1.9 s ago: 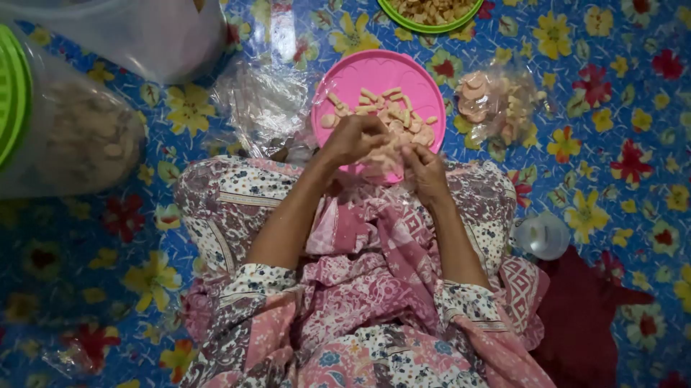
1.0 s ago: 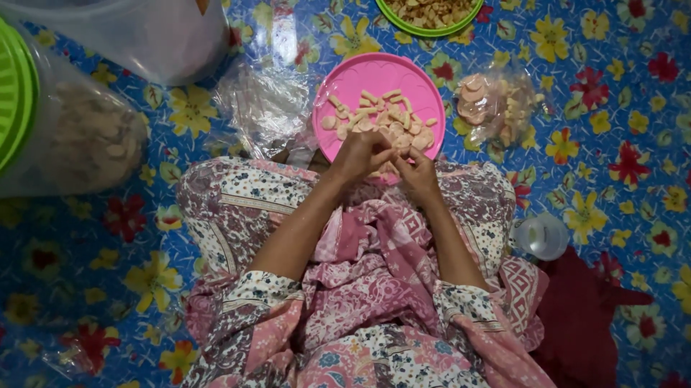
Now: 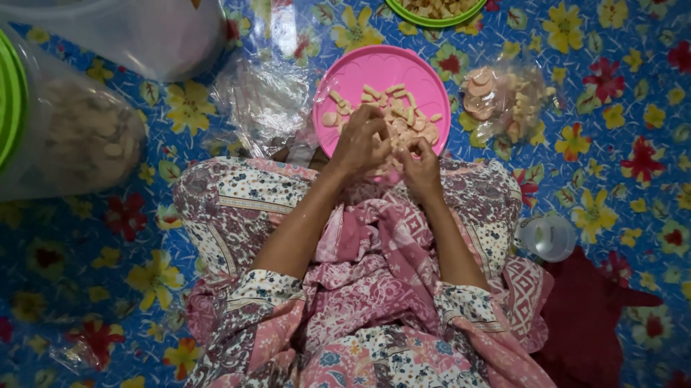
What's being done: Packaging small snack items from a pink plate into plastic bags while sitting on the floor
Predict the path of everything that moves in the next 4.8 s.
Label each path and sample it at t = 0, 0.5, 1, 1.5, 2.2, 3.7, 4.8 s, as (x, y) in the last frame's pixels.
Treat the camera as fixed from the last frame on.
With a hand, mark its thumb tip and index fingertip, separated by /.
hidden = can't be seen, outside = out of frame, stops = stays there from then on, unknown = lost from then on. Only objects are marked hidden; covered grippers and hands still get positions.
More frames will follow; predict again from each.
small clear plastic bag: (393, 162) (391, 163) (393, 157) (387, 153) (373, 144) (389, 159) (385, 159)
left hand: (388, 143)/(383, 141) (394, 146)/(391, 143) (391, 142)/(393, 122) (384, 141)/(385, 130) (378, 127)/(378, 114) (386, 150)/(388, 139) (390, 151)/(393, 137)
right hand: (397, 153)/(399, 153) (397, 159)/(389, 154) (410, 159)/(401, 150) (416, 141)/(409, 142) (428, 131)/(436, 121) (399, 153)/(405, 145) (393, 154)/(405, 131)

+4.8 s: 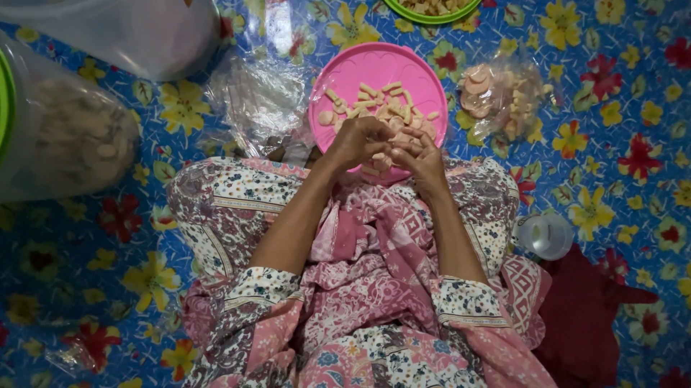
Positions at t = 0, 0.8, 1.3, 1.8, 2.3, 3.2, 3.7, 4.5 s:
right hand: (392, 152)/(404, 129) (400, 154)/(401, 148) (400, 148)/(399, 139) (392, 148)/(391, 140) (398, 144)/(399, 136) (392, 146)/(403, 129) (389, 154)/(400, 131) (393, 150)/(393, 139)

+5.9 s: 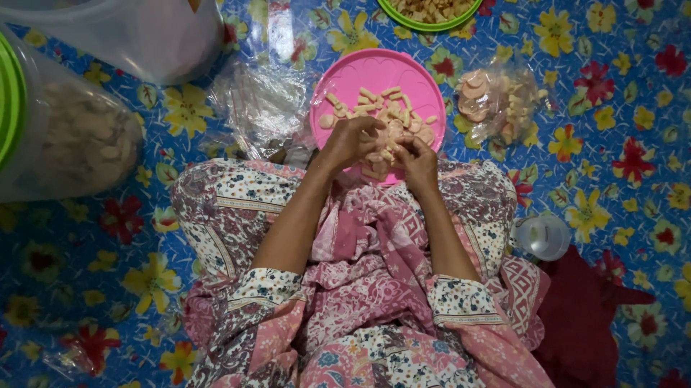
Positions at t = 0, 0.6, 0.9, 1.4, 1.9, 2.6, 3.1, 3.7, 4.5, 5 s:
left hand: (378, 151)/(384, 128) (380, 153)/(389, 129) (381, 150)/(390, 125) (383, 158)/(395, 125) (377, 148)/(389, 110) (385, 144)/(385, 134) (383, 143)/(381, 142) (379, 138)/(381, 139) (384, 140)/(386, 132) (380, 146)/(382, 145)
right hand: (394, 148)/(396, 140) (389, 148)/(392, 142) (388, 145)/(392, 138) (389, 146)/(394, 138) (389, 145)/(394, 139) (387, 148)/(399, 132) (385, 149)/(400, 132) (382, 160)/(394, 140) (392, 150)/(398, 132) (395, 147)/(400, 132)

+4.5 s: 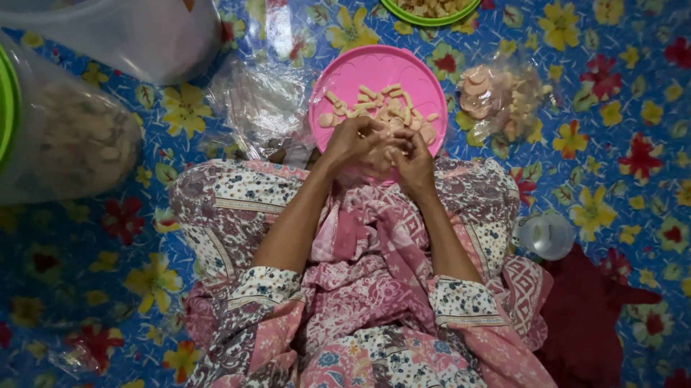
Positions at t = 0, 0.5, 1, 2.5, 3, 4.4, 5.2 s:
small clear plastic bag: (378, 155) (377, 157) (377, 156) (377, 157) (516, 71) (522, 92) (522, 92)
small clear plastic bag: hidden hidden hidden hidden hidden (442, 136) (400, 136)
left hand: (383, 139)/(385, 132) (379, 146)/(380, 145) (377, 140)/(379, 141) (378, 130)/(381, 136) (376, 111)/(374, 104) (371, 131)/(376, 123) (370, 120)/(375, 109)
right hand: (391, 150)/(397, 132) (394, 147)/(399, 131) (389, 150)/(399, 133) (393, 145)/(396, 147) (518, 74)/(531, 82) (438, 139)/(448, 126) (418, 141)/(421, 134)

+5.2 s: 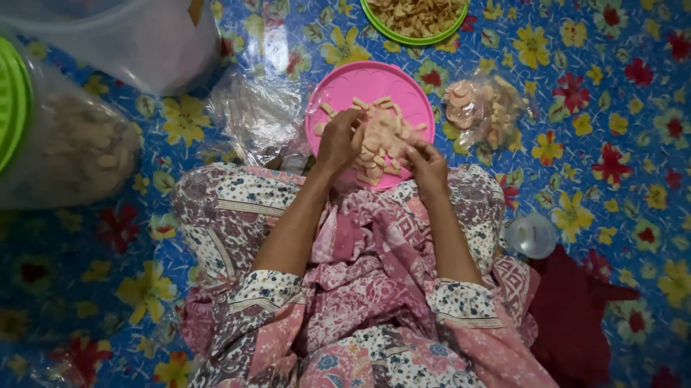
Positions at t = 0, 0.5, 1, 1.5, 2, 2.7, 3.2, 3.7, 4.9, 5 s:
small clear plastic bag: (391, 142) (392, 157) (389, 164) (388, 166) (392, 147) (390, 157) (389, 161) (367, 146) (377, 152) (379, 154)
left hand: (363, 127)/(368, 116) (388, 150)/(388, 145) (387, 156)/(385, 153) (389, 149)/(381, 147) (380, 135)/(386, 124) (387, 149)/(391, 135) (386, 155)/(389, 144) (370, 124)/(365, 114) (369, 144)/(372, 133) (372, 147)/(376, 136)
right hand: (408, 148)/(410, 141) (396, 155)/(398, 152) (389, 163)/(392, 159) (394, 158)/(389, 154) (407, 147)/(407, 148) (400, 156)/(400, 148) (395, 158)/(395, 146) (410, 152)/(409, 140) (398, 142)/(400, 134) (397, 144)/(400, 136)

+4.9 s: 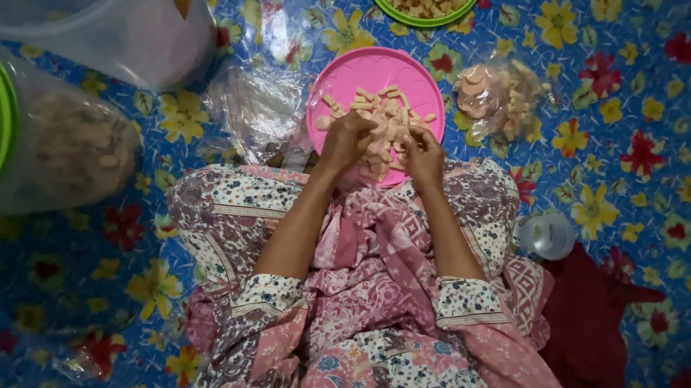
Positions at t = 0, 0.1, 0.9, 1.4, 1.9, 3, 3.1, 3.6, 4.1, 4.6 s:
left hand: (373, 140)/(376, 128) (376, 143)/(381, 132) (383, 154)/(388, 135) (380, 146)/(385, 130) (377, 141)/(382, 126) (386, 144)/(387, 126) (387, 143)/(390, 128) (387, 149)/(392, 132) (380, 139)/(385, 122) (378, 139)/(384, 122)
right hand: (404, 138)/(407, 129) (403, 141)/(407, 131) (391, 150)/(396, 146) (404, 143)/(404, 137) (418, 148)/(422, 130) (407, 144)/(412, 137) (403, 147)/(408, 139) (394, 151)/(398, 139) (415, 143)/(414, 132) (394, 149)/(401, 140)

